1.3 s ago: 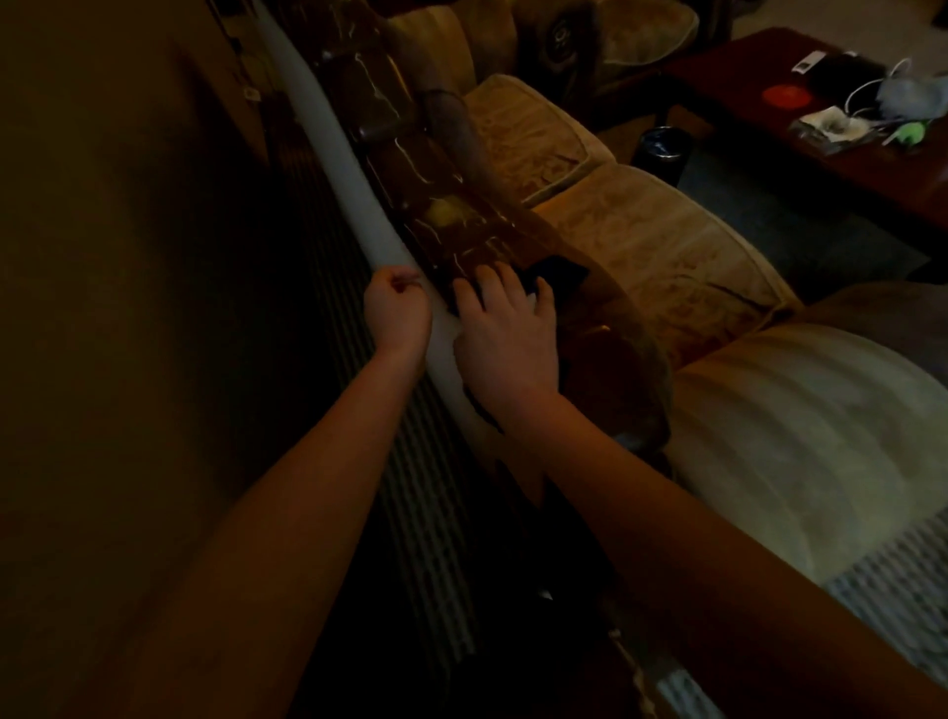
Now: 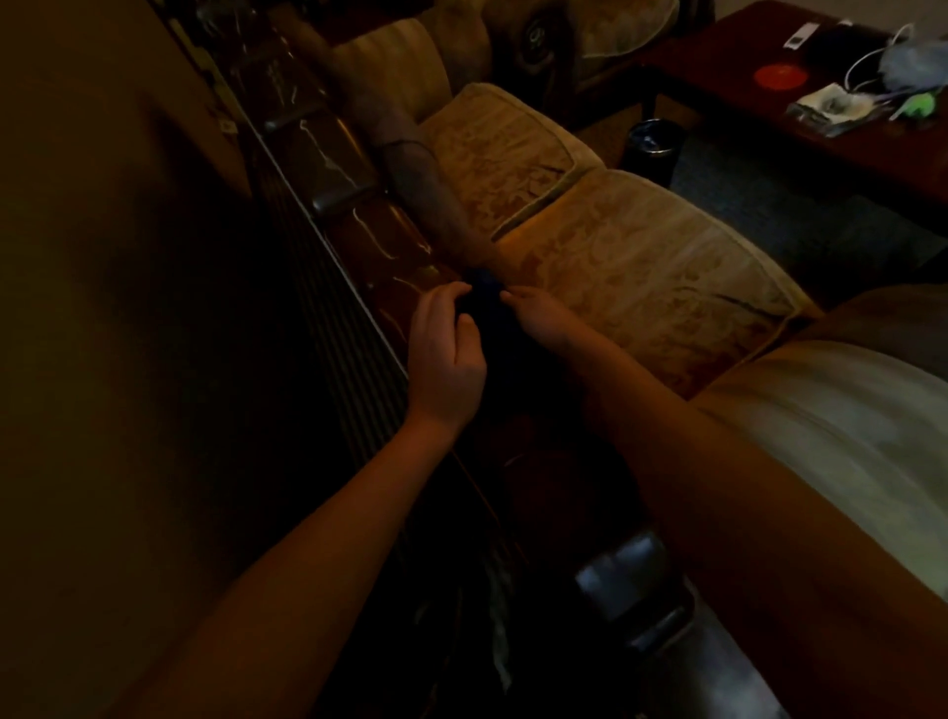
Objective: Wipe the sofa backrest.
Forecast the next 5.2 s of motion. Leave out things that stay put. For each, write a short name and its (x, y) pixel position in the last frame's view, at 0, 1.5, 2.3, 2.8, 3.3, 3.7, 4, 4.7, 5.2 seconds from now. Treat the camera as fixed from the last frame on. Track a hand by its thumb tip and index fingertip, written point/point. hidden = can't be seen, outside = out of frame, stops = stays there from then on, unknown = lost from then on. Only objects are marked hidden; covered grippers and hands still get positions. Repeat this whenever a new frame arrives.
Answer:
dark blue cloth: (505, 338) (453, 321) (490, 338) (465, 306) (438, 269) (404, 310) (438, 429) (442, 458) (446, 268)
left hand: (469, 310)/(471, 289) (454, 237)/(488, 235) (452, 233)/(507, 248) unknown
right hand: (503, 299)/(500, 297) (460, 253)/(475, 262) (517, 271)/(542, 301) unknown

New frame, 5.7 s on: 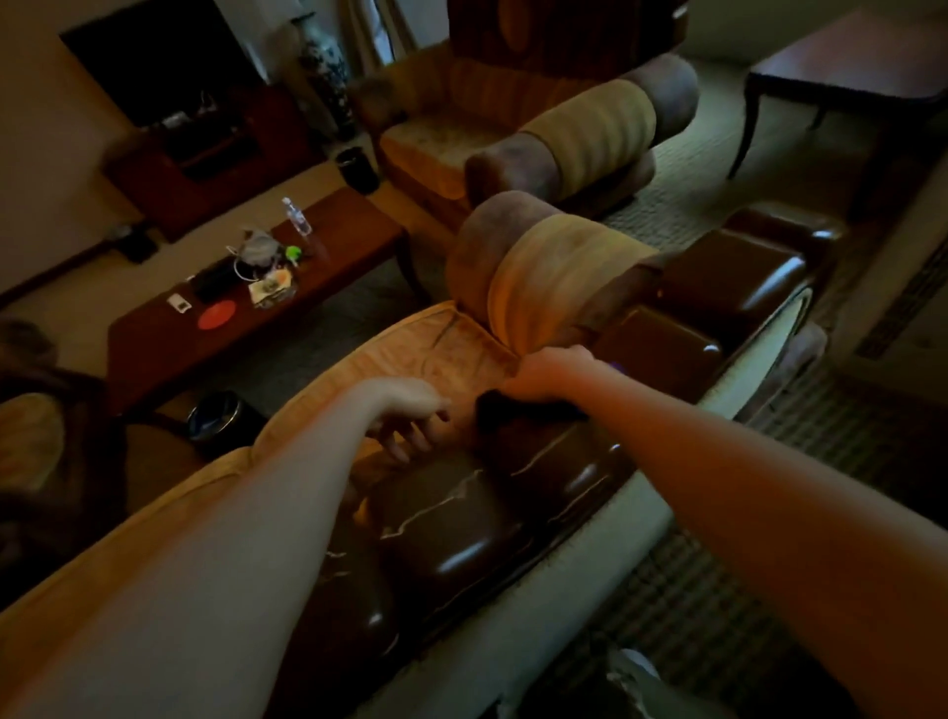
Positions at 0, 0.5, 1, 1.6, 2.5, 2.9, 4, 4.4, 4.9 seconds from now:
dark blue cloth: (518, 409) (501, 421) (520, 415) (546, 431) (486, 425) (546, 454) (576, 468) (501, 417) (466, 439)
left hand: (450, 404)/(451, 420) (452, 384)/(455, 385) (452, 374)/(470, 367) (495, 367)/(492, 362) (518, 362)/(511, 374) (559, 398)/(534, 409) (544, 437)/(535, 401) (458, 429)/(468, 427) unknown
right hand: (493, 384)/(517, 367) (479, 392)/(514, 375) (494, 374)/(525, 402) (481, 393)/(503, 387) (492, 427)/(485, 413) (546, 493)/(561, 449) (563, 510)/(592, 467) (495, 410)/(500, 414) unknown

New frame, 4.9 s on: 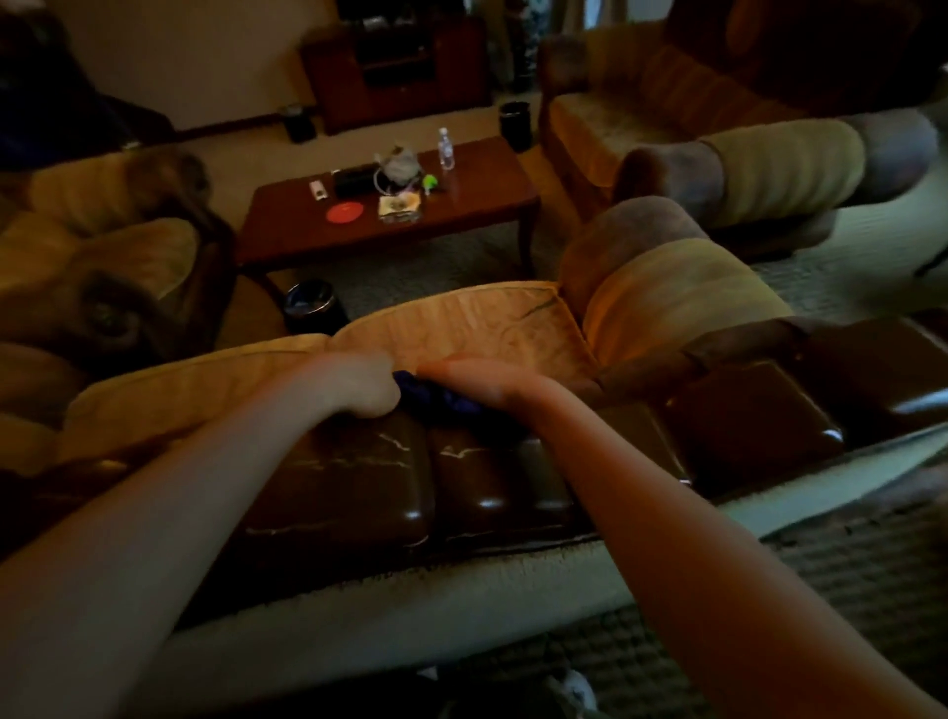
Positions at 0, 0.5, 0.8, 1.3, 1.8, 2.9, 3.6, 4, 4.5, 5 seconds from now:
dark blue cloth: (539, 409) (497, 413) (438, 418) (468, 417) (462, 396) (482, 417) (501, 417) (456, 431) (486, 430) (489, 455)

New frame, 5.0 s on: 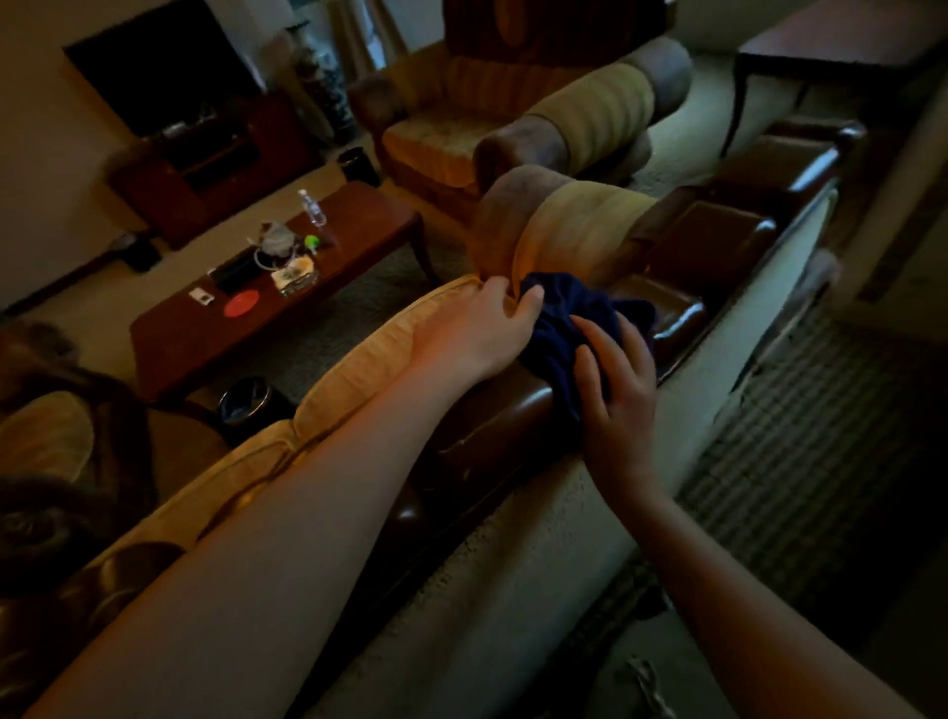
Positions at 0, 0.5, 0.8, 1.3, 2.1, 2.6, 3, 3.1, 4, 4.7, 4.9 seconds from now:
dark blue cloth: (570, 326) (628, 340) (618, 337) (636, 343) (576, 307) (545, 313) (465, 347) (458, 352) (435, 381) stops
left hand: (540, 280)/(511, 283) (561, 299)/(555, 310) (559, 298)/(554, 310) (555, 296)/(541, 330) (548, 285)/(536, 315) (497, 253)/(516, 268) (401, 379)/(413, 401) (382, 371)/(396, 396) (334, 368)/(347, 367) (334, 360)/(346, 348) (339, 358)/(350, 349)
right hand: (585, 348)/(577, 316) (624, 374)/(649, 343) (611, 369)/(630, 335) (631, 370)/(650, 340) (594, 298)/(581, 322) (571, 304)/(543, 296) (453, 309)/(454, 339) (413, 323)/(415, 340) (360, 368)/(387, 367) (388, 347)/(419, 357) (360, 372)/(384, 362)

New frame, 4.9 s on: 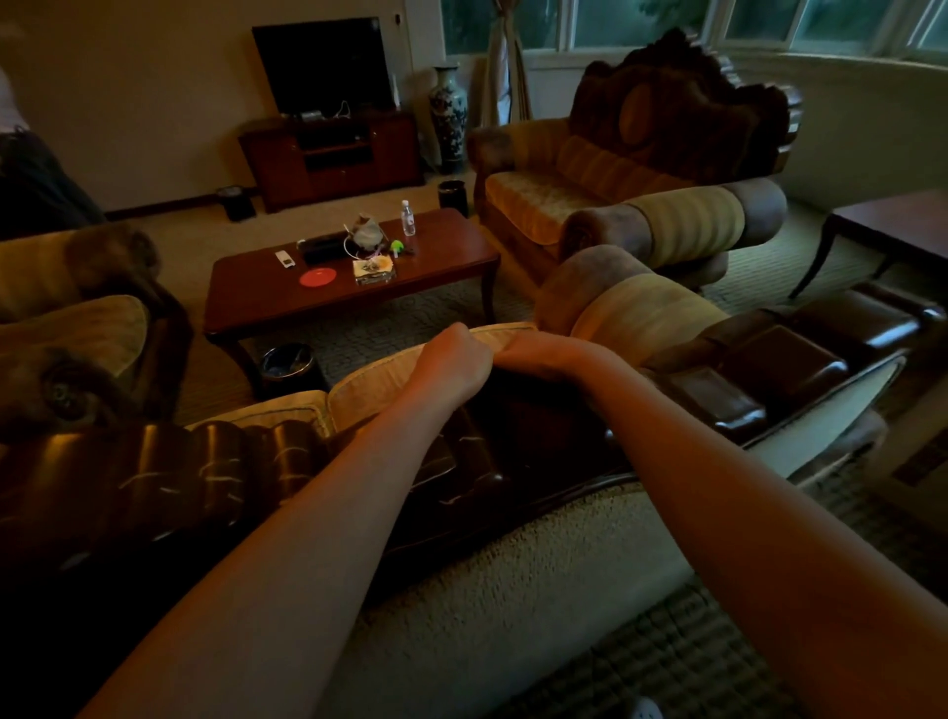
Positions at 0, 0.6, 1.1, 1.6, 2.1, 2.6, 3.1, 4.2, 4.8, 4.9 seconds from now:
dark blue cloth: (530, 388) (537, 387) (573, 384) (533, 401) (535, 387) (644, 391) (626, 408) (669, 418) (713, 464) (716, 463)
left hand: (470, 344)/(472, 341) (468, 345)/(478, 348) (484, 342)/(496, 358) (481, 342)/(465, 329) (470, 344)/(449, 319) (476, 349)/(454, 314) (482, 355)/(469, 326) (485, 354)/(476, 333) (491, 363)/(487, 352) (491, 364)/(487, 354)
right hand: (476, 361)/(489, 362) (526, 439)/(516, 406) (608, 382)/(592, 366) (483, 358)/(498, 358) (525, 426)/(520, 400) (683, 410)/(671, 386) (610, 452)/(630, 418) (645, 471)/(673, 433) (689, 495)/(695, 464) (700, 484)/(703, 457)

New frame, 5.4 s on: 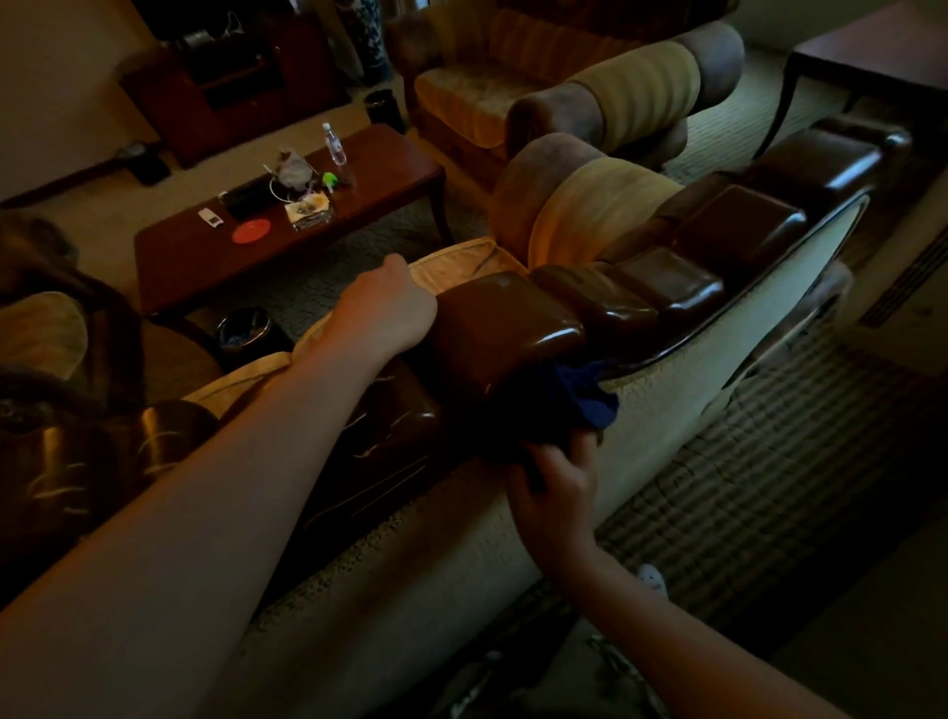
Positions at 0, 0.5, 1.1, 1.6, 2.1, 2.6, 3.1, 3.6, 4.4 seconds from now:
dark blue cloth: (555, 403) (453, 311) (344, 348) (261, 368) (312, 349) (237, 371) (304, 365) (227, 403) (254, 398)
left hand: (409, 291)/(407, 277) (376, 269)/(399, 282) (199, 367)/(183, 397) (175, 370)/(171, 400) (168, 361)/(172, 390) (159, 347)/(158, 374) (161, 345)/(162, 375) (144, 335)/(163, 346) (149, 385)/(148, 427)
right hand: (509, 454)/(512, 446) (442, 370)/(435, 336) (246, 357)/(276, 379) (251, 353)/(259, 381) (231, 363)/(266, 390) (220, 382)/(221, 383) (237, 386)/(257, 405) (250, 415)/(232, 406) (214, 359)/(217, 389)

